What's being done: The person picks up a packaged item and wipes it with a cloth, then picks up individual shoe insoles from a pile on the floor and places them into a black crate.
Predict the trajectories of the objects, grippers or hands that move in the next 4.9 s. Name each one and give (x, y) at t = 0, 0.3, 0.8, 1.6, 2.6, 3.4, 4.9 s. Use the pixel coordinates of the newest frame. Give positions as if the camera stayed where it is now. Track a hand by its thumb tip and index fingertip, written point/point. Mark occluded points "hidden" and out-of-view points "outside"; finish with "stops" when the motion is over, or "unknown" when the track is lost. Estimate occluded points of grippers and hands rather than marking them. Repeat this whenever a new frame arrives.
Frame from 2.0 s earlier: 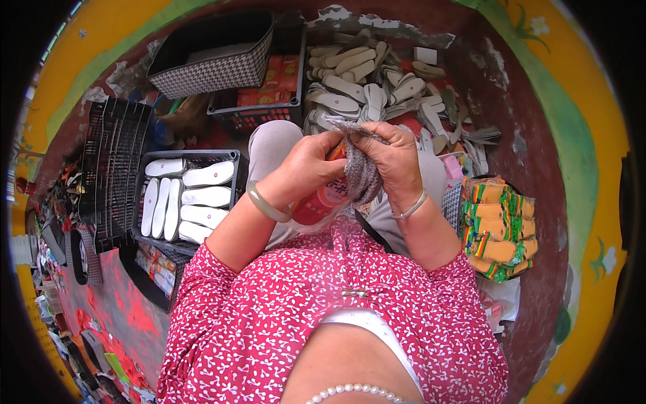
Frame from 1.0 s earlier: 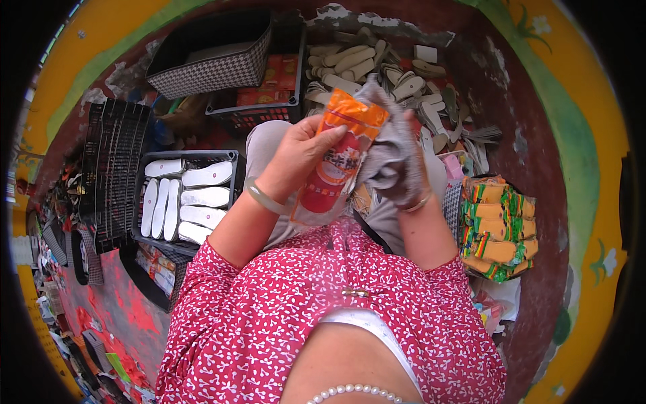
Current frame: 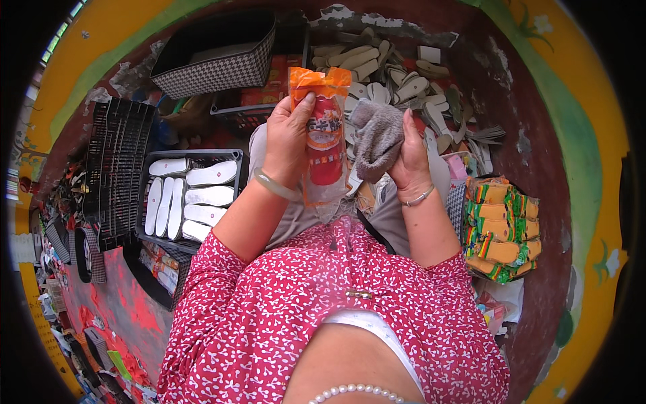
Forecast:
red insoles in orange-topped plastic package: (323, 136) (334, 133) (325, 123) (308, 123) (301, 121) (303, 111) (272, 100)
grey cloth: (376, 138) (346, 155) (342, 180) (411, 143) (326, 158) (350, 136) (310, 130)
left hand: (314, 97)/(324, 94) (331, 97)/(335, 95) (308, 80)/(317, 75) (307, 108)/(321, 102) (268, 91)/(300, 77) (304, 100)/(304, 73) (274, 93)/(256, 83)
right hand: (404, 110)/(375, 106) (341, 120)/(333, 110) (334, 155)/(330, 147) (411, 122)/(402, 111) (347, 145)/(333, 133) (350, 116)/(333, 116) (322, 152)/(323, 102)

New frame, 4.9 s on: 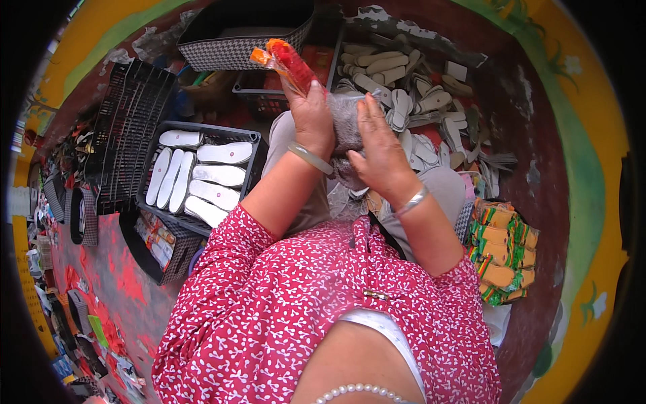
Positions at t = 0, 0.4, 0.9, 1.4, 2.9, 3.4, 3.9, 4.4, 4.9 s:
red insoles in orange-topped plastic package: (311, 89) (329, 97) (326, 98) (322, 112) (347, 167) (351, 151) (355, 157) (367, 166) (365, 168)
grey cloth: (346, 126) (354, 138) (363, 156) (433, 129) (400, 115) (435, 119) (407, 121) (425, 128) (418, 135)
left hand: (315, 82)/(298, 68) (334, 96)/(319, 76) (318, 86)/(306, 70) (308, 81)/(321, 70) (377, 149)/(405, 140) (360, 133)/(372, 102) (362, 135)/(376, 104) (377, 155)/(393, 114) (384, 150)/(393, 110)
right hand: (353, 150)/(364, 102) (361, 136)/(362, 134) (373, 160)/(378, 155) (428, 149)/(434, 116) (395, 93)/(402, 95) (484, 102)/(465, 93) (437, 114)/(410, 93) (433, 117)/(430, 109) (417, 134)/(416, 109)

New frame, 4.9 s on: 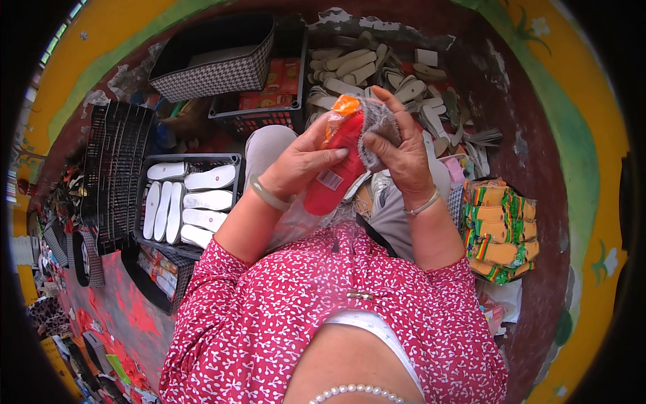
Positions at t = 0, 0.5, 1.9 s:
grey cloth: (378, 129) (410, 126) (407, 143)
left hand: (347, 151)/(352, 109) (343, 166)/(357, 123) (363, 182)/(371, 166)
right hand: (377, 128)/(373, 103) (426, 110)/(411, 100) (404, 127)/(400, 114)

